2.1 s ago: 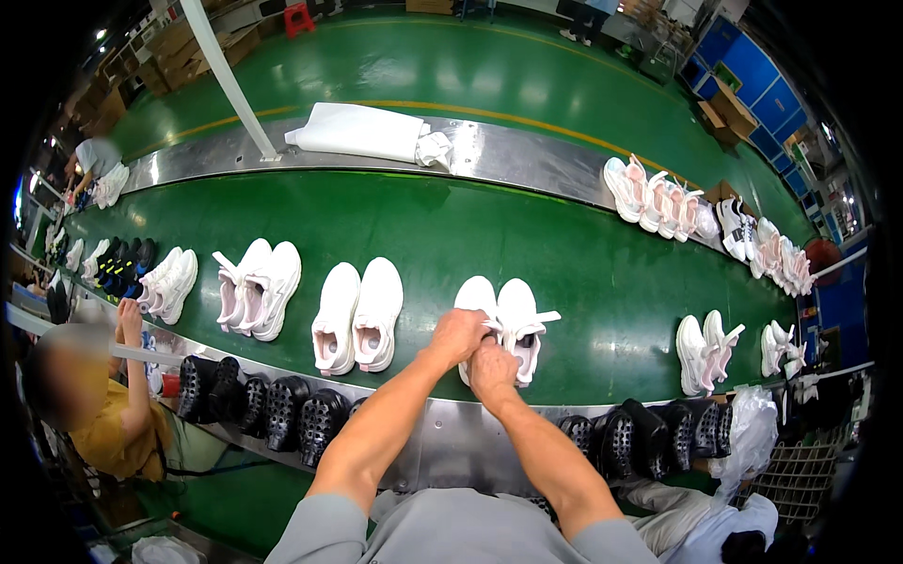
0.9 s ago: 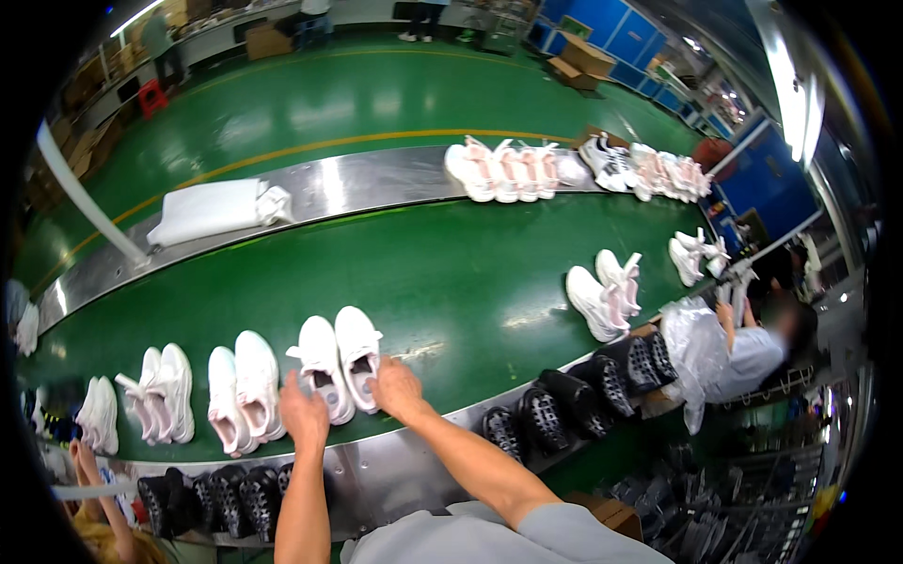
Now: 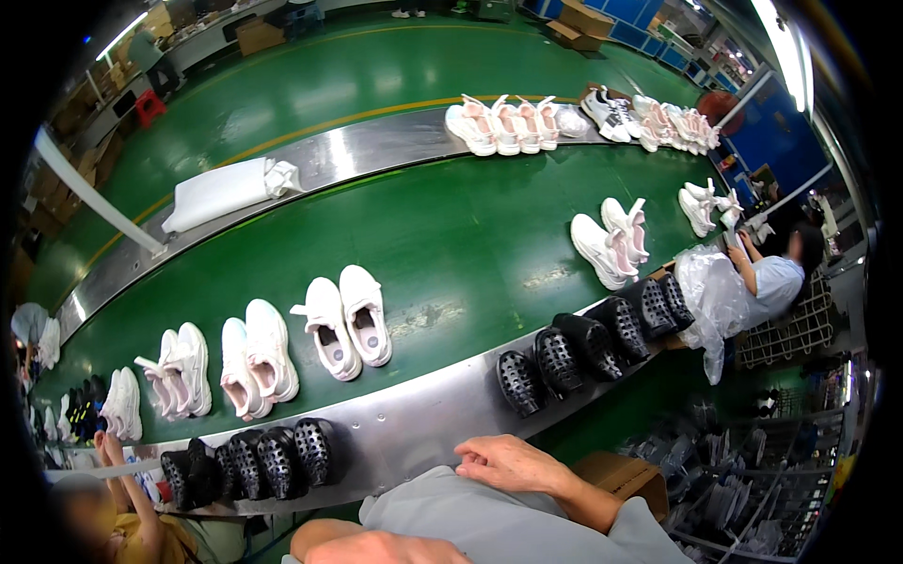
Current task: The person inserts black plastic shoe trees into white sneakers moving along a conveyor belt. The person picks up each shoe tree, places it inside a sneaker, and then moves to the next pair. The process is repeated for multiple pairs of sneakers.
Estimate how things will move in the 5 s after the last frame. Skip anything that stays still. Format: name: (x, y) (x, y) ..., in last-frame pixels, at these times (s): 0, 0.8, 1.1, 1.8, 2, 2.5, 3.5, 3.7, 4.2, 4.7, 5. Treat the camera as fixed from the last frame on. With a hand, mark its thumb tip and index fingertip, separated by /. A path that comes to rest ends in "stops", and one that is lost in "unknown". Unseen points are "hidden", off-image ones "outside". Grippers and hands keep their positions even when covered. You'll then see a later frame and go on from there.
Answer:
white sneaker with pink lining: (600, 251) (600, 251) (592, 249) (593, 235) (590, 234) (488, 255) (416, 292) stops
white sneaker with pink lining: (625, 233) (625, 233) (623, 225) (615, 224) (615, 224) (524, 243) (460, 290) stops
black perforated shoe tree: (557, 361) (557, 361) (557, 361) (557, 361) (557, 361) (557, 361) (557, 361) (555, 360) (498, 364) (466, 370) (472, 384)
left hand: outside (423, 441)/(424, 438) (430, 435)/(429, 431) (450, 408)/(448, 403) (448, 412)/(447, 406) (450, 423)/(447, 412) (449, 438)/(452, 430) (456, 438)/(459, 430) (500, 399)/(491, 357) (472, 391)/(461, 362) (472, 411)/(455, 369)
right hand: (458, 470)/(460, 452) (542, 343)/(547, 333) (606, 256)/(612, 252) (609, 243)/(614, 242) (604, 244)/(613, 240) (502, 265)/(513, 258) (535, 412)/(561, 394) (561, 392)/(583, 377) (538, 391)/(545, 383) (484, 406)/(504, 404) (492, 419)/(508, 410)

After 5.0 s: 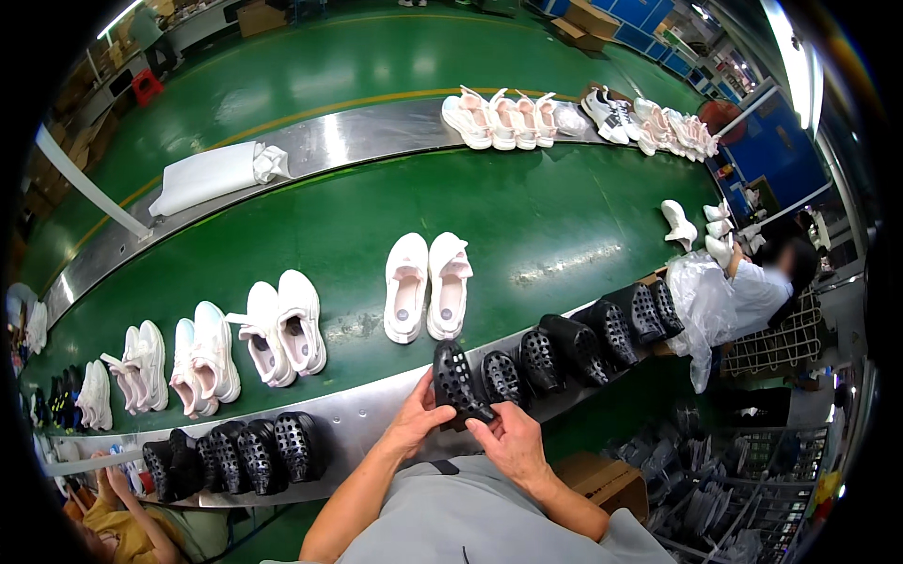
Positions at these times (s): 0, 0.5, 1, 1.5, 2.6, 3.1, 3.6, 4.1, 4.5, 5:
white sneaker with pink lining: (406, 288) (406, 288) (406, 288) (406, 288) (406, 288) (406, 288) (349, 295) (379, 308) stops
white sneaker with pink lining: (447, 286) (447, 286) (447, 286) (435, 272) (415, 292) (411, 294) (410, 301) stops
black perforated shoe tree: (457, 384) (446, 390) (430, 358) (459, 335) (440, 312) (435, 309) hidden hidden hidden hidden
black perforated shoe tree: (260, 455) (260, 455) (260, 455) (260, 455) (260, 455) (260, 455) (260, 455) (260, 455) (260, 443) (379, 386)
left hand: (456, 411)/(441, 367) (445, 412)/(455, 390) (436, 381)/(433, 354) (437, 306)/(417, 278) (427, 296)/(425, 293) (426, 313)/(414, 290) (384, 350)/(378, 346) (300, 464)/(286, 460) (291, 481)/(260, 474) (378, 355)/(375, 334)
right hand: (475, 421)/(493, 413) (541, 399)/(565, 393) (443, 398)/(467, 401) (463, 343)/(476, 362) (430, 324)/(440, 320) (435, 320)/(448, 308) (437, 313)/(448, 303) (442, 345)/(449, 341) (358, 407)/(360, 389) (390, 404)/(410, 404)

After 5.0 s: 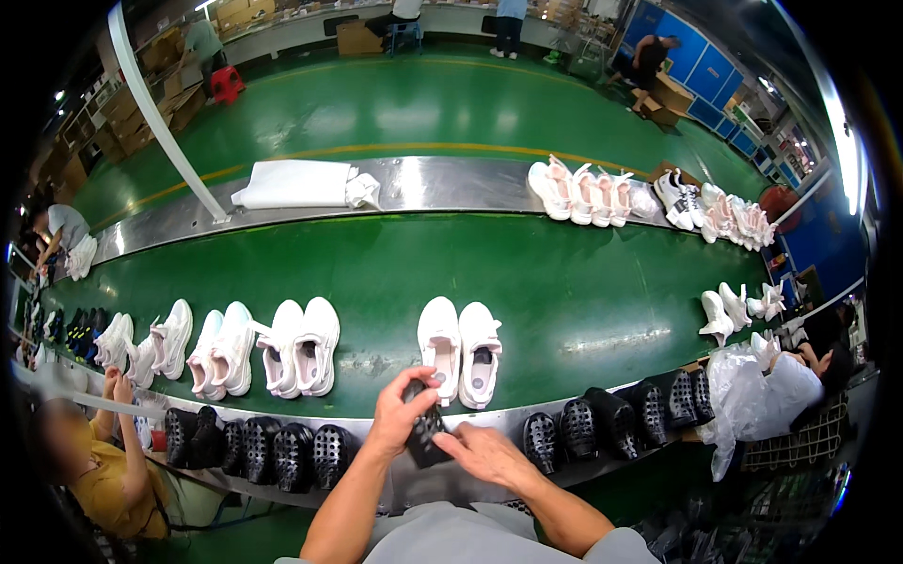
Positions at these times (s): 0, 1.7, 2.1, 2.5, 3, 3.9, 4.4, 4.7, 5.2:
white sneaker with pink lining: (439, 347) (421, 329) (410, 323) (421, 343) (429, 353) (424, 349) (405, 371) (402, 402) (400, 423)
white sneaker with pink lining: (480, 354) (480, 354) (480, 354) (469, 336) (443, 329) stops
black perforated shoe tree: (423, 422) (431, 351) hidden hidden hidden hidden hidden hidden hidden
left hand: (432, 393)/(432, 373) (436, 335)/(434, 337) (415, 339)/(413, 328) (410, 364)/(422, 340) (412, 376)/(406, 364) (414, 393)/(411, 377) (387, 397)/(392, 375) (372, 408)/(399, 386) (383, 418)/(408, 399)
right hand: (431, 441)/(448, 445) (433, 366)/(436, 362) (414, 358)/(415, 344) (484, 386)/(484, 376) (444, 376)/(434, 369) (445, 351)/(445, 350) (430, 367)/(435, 362) (417, 403)/(423, 402) (409, 416)/(420, 415)

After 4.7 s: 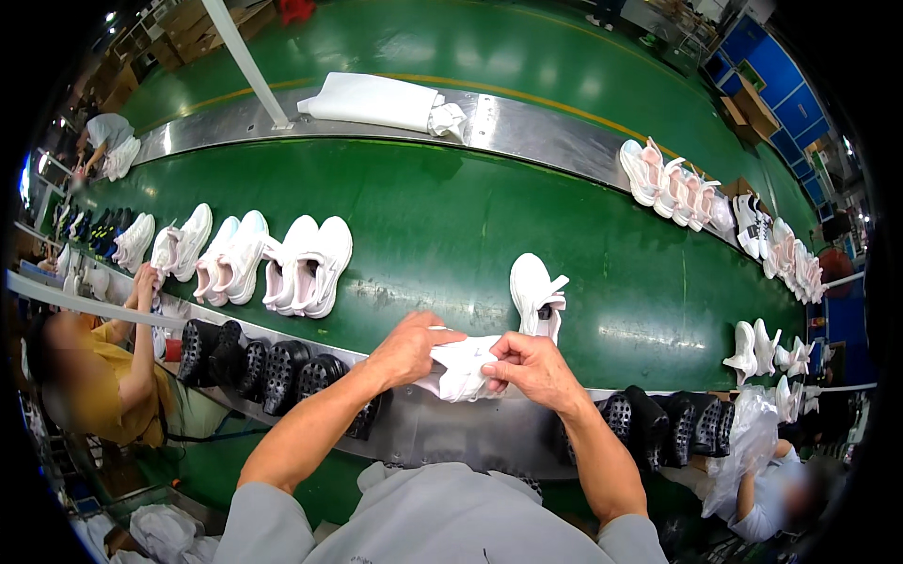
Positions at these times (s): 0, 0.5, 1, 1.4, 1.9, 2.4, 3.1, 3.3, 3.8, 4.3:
white sneaker with pink lining: (477, 367) (474, 390) (472, 400) (449, 303) (464, 308) (435, 296) stops
white sneaker with pink lining: (535, 302) (535, 302) (535, 302) (535, 302) (535, 302) (510, 301) (520, 297) (519, 299) (509, 306) (500, 318)
left hand: (427, 356)/(461, 340) (438, 371)/(470, 357) (438, 370)/(467, 356) (407, 326)/(406, 297) (440, 328)/(440, 325) (476, 325)/(478, 294) (501, 329)/(514, 311) (498, 335)/(507, 323) (479, 366)/(482, 350) (473, 349)/(463, 351)
right hand: (485, 366)/(489, 366) (471, 377)/(482, 378) (461, 384)/(475, 387) (489, 315)/(499, 309) (464, 323)/(470, 318) (512, 320)/(525, 296) (491, 340)/(510, 338) (487, 338)/(500, 345) (492, 352)/(487, 359) (505, 307)/(503, 322)

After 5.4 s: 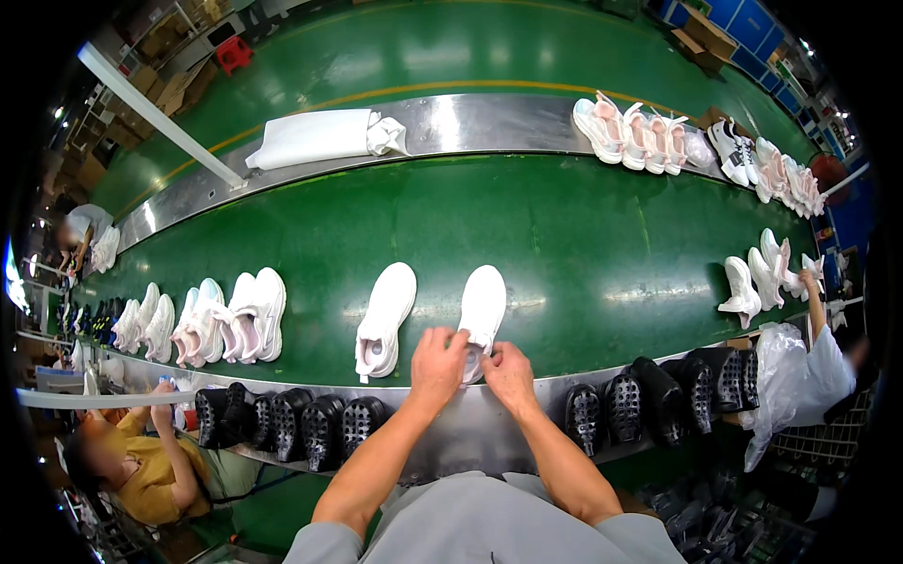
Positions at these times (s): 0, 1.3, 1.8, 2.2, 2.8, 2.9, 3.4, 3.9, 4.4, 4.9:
white sneaker with pink lining: (480, 320) (361, 306) stops
blue-framed stool: hidden (515, 520) (512, 515) (515, 509) (533, 514) (532, 515) hidden hidden hidden hidden
left hand: (465, 352)/(463, 337) (490, 471)/(512, 447) (489, 470)/(507, 444) (489, 474)/(504, 448) (495, 474)/(510, 448) (494, 476)/(508, 450) (497, 474)/(512, 448) (502, 473)/(514, 451) (509, 467)/(520, 447) (506, 440)/(508, 425)
right hand: (487, 353)/(493, 353) (514, 545)/(530, 531) (485, 516)/(488, 526) (494, 507)/(492, 506) (508, 522)/(504, 523) (505, 516)/(502, 517) (513, 524)/(510, 526) (518, 512)/(516, 516) (540, 494)/(538, 499) (550, 495)/(553, 495)

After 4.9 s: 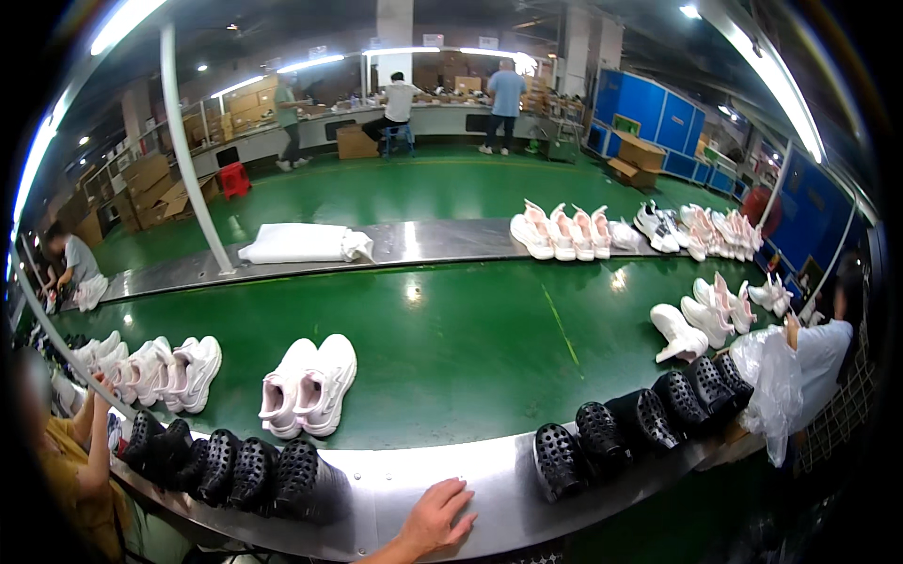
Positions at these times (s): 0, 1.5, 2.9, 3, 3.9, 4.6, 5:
left hand: (471, 514)/(470, 494) (420, 429)/(427, 429) (432, 429)/(436, 435) stops
right hand: outside (447, 432)/(442, 434) outside/(494, 563) unknown

